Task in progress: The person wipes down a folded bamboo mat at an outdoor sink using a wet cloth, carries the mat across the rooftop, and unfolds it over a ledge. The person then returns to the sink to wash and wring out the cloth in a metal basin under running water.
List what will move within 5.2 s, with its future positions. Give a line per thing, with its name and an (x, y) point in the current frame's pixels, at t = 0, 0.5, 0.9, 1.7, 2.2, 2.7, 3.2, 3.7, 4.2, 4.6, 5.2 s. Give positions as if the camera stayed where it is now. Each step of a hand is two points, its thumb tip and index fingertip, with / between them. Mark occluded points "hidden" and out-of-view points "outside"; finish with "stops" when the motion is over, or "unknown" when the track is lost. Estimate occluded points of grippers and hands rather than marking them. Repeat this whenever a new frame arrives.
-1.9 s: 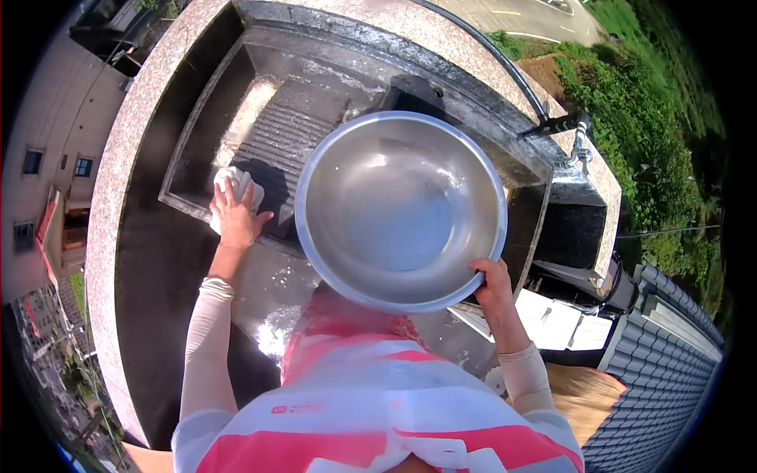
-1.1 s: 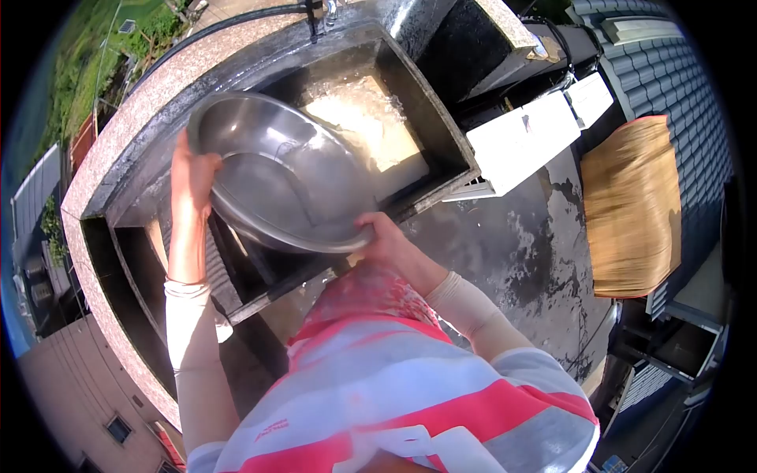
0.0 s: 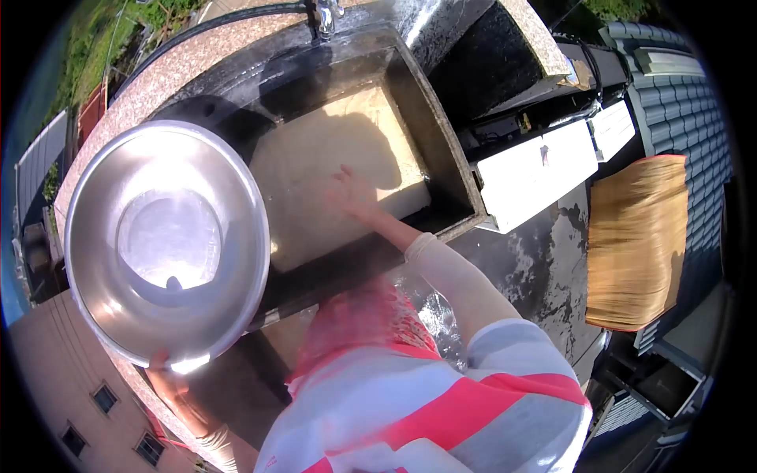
stainless steel basin: (167, 242) (163, 267) (174, 269) (166, 268) (172, 282) (174, 285) (173, 279) (173, 263) (170, 254) (169, 255) (184, 221)
left hand: (162, 354)/(159, 342) (182, 381)/(182, 373) (188, 383)/(187, 375) (200, 382)/(193, 379) (199, 391)/(196, 389) (195, 393)/(194, 389) (202, 384)/(192, 383) (194, 373)/(184, 373) (177, 367)/(178, 363) (174, 365)/(174, 362) (180, 341)/(181, 336)
right hand: (334, 193)/(340, 178) (336, 119)/(340, 99) (307, 137)/(308, 115) (351, 161)/(364, 134) (341, 227)/(324, 226) (279, 218)/(264, 214) (307, 252)/(297, 255) (286, 197)/(268, 186) (282, 180)/(287, 147) (335, 132)/(349, 112) (314, 133)/(323, 115)

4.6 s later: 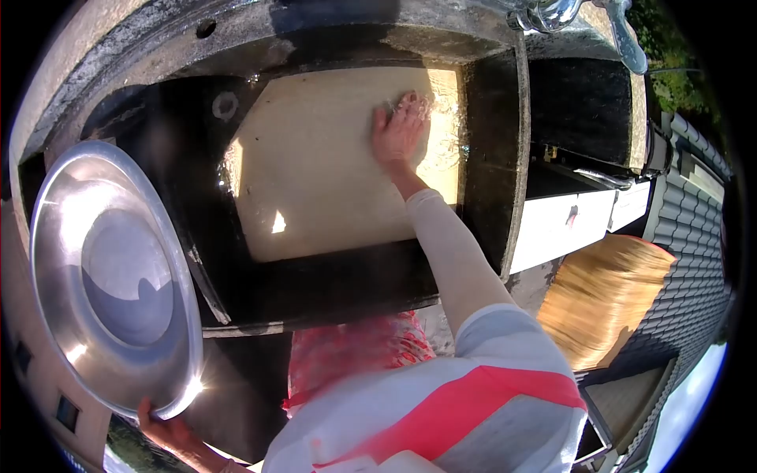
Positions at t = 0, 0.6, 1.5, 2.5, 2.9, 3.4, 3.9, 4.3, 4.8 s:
stainless steel basin: (118, 279) (134, 258) (351, 162) (353, 146) stops
white cloth: hidden hidden (139, 341) (123, 345) (129, 368) (160, 309) (146, 391) (127, 406) (130, 305)
chrome faucet handle: (625, 38) (625, 38) outside outside stops
left hand: (140, 399)/(136, 383) (148, 391)/(147, 378) (302, 238)/(299, 224) (127, 340)/(119, 326) (135, 375)/(139, 342) (215, 346)/(201, 308) (126, 402)/(151, 357) (140, 378)/(170, 338) (198, 309)/(180, 275)
right hand: (380, 110)/(410, 92) (351, 100)/(371, 80) (630, 10)/outside (379, 282)/(382, 208) (165, 318)/(144, 297) (187, 273)/(182, 236) (119, 294)/(105, 226) (89, 375)/(98, 357) (138, 304)/(139, 286)

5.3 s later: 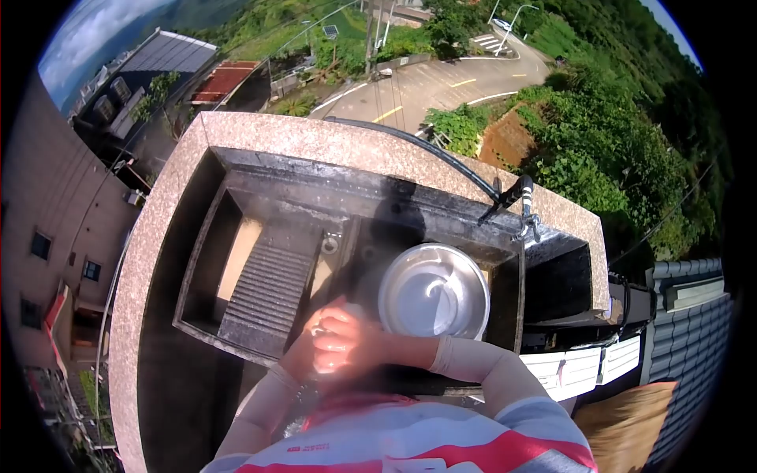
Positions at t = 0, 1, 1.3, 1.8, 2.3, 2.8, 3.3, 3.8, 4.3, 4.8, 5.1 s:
white cloth: (322, 333) hidden hidden hidden hidden (489, 440) outside outside outside outside outside
left hand: (333, 312)/(349, 308) (363, 322)/(358, 326) (361, 338)/(360, 340) (376, 350)/(376, 346) (414, 366)/(411, 364) (469, 398)/(460, 406) outside outside outside outside outside
right hand: (329, 377)/(327, 356) (334, 291)/(330, 303) (326, 305)/(325, 313) (338, 320)/(341, 328) (388, 328)/(382, 334) (522, 450)/(516, 445) outside outside outside outside outside

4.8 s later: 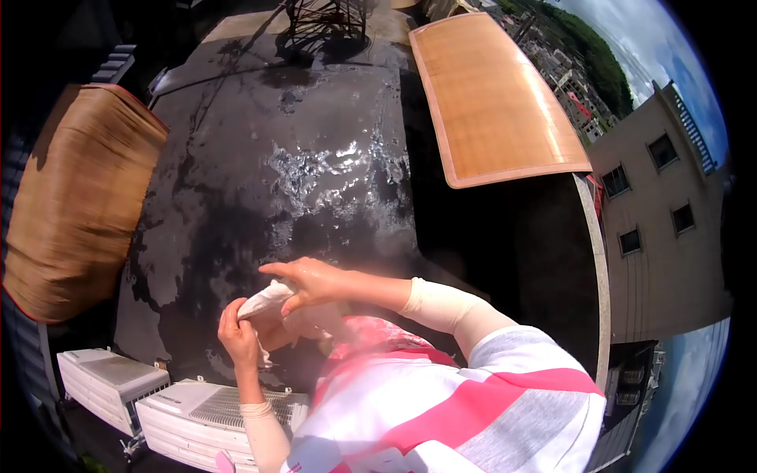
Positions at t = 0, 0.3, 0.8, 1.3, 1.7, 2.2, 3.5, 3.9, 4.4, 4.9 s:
white cloth: (274, 310) (248, 268) (190, 218) (110, 226) (99, 180) (96, 177) (80, 259) (86, 254) (83, 263) (121, 261)
woven bamboo mat with red trim: (80, 201) (80, 201) (80, 201) (80, 201) (80, 201) (80, 201) (70, 212) (73, 255) (84, 214) (84, 214)
left hand: (242, 318)/(244, 302) (225, 278)/(221, 274) (162, 242)/(158, 233) (102, 255)/(101, 247) (89, 204)/(91, 200) (70, 253)/(71, 254) (60, 268)/(62, 274) (63, 303)/(64, 309) (76, 335)/(79, 338) (90, 296)/(91, 298)
right hand: (289, 314)/(264, 266) (281, 259)/(260, 230) (212, 199)/(205, 191) (123, 204)/(121, 204) (106, 161)/(106, 160) (98, 166)/(98, 166) (76, 251)/(77, 249) (82, 251)/(84, 247) (82, 257)/(84, 254) (123, 263)/(127, 261)

